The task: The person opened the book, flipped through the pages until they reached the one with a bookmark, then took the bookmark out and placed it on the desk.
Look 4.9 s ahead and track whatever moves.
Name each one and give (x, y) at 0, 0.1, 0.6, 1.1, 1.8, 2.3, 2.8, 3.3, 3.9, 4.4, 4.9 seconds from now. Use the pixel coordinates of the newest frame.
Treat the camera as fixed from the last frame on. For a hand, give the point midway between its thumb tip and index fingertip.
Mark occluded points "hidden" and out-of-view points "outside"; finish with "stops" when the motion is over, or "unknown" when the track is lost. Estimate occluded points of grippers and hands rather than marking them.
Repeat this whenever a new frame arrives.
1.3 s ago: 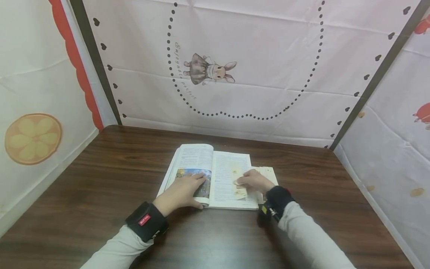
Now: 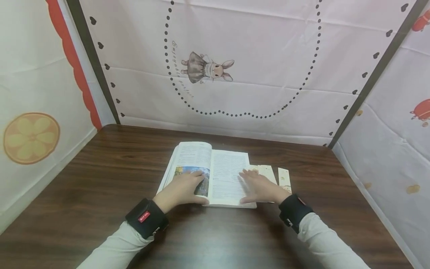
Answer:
left hand: (199, 188) (199, 187) (200, 184) (207, 189) (194, 175) (188, 169) (200, 191) (211, 192) (205, 181) (174, 163) (194, 184)
right hand: (232, 186) (229, 189) (232, 193) (228, 176) (231, 177) (235, 194) (236, 192) (237, 178) (231, 164) (230, 195) (230, 195)

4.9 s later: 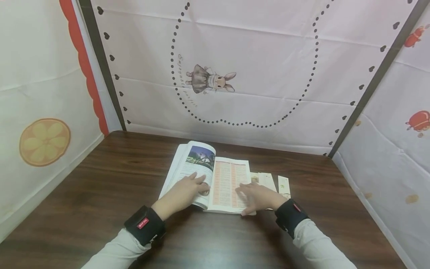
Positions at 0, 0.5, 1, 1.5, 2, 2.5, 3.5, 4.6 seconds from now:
left hand: (195, 189) (198, 197) (206, 197) (209, 193) (198, 179) (181, 163) (203, 188) (203, 186)
right hand: (230, 201) (233, 195) (231, 190) (222, 173) (236, 195) (236, 198) (235, 191) (222, 171)

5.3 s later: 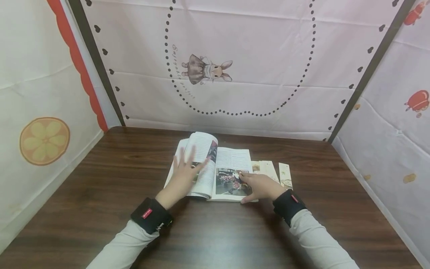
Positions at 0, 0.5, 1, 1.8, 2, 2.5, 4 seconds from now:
left hand: (193, 167) (200, 180) (203, 182) (205, 178) (203, 176) (191, 159) (199, 189)
right hand: (231, 188) (231, 188) (235, 183) (230, 160) (232, 164) (231, 188) (222, 176)

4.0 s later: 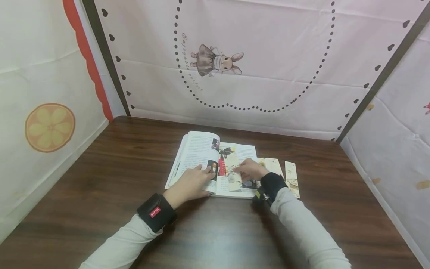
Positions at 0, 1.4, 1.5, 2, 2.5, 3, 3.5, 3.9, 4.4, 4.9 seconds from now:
cream paper bookmark: (233, 173) (286, 173) stops
left hand: (204, 184) (205, 183) (205, 183) (205, 183) (210, 184) (210, 188) (207, 180) (201, 173) (197, 160) (206, 180)
right hand: (228, 172) (254, 174) (243, 182) (238, 186) (242, 182) (226, 164) (237, 159) (236, 186) stops

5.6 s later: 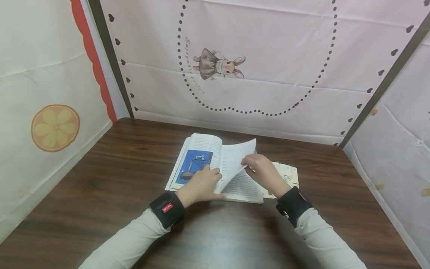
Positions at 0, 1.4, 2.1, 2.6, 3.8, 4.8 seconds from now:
left hand: (216, 187) (202, 173) (201, 179) (211, 182) (203, 170) (203, 182)
right hand: (235, 167) (236, 187) (242, 186) (237, 167) (237, 179) (238, 187)

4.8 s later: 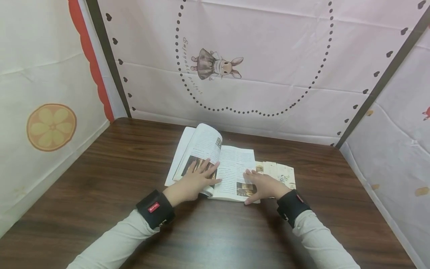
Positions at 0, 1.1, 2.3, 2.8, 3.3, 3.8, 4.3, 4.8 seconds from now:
left hand: (201, 182) (206, 184) (209, 176) (203, 174) (193, 152) (199, 162) (206, 177) (211, 184)
right hand: (235, 187) (241, 187) (229, 160) (234, 185) (233, 186) (233, 185) (238, 181) (238, 172)

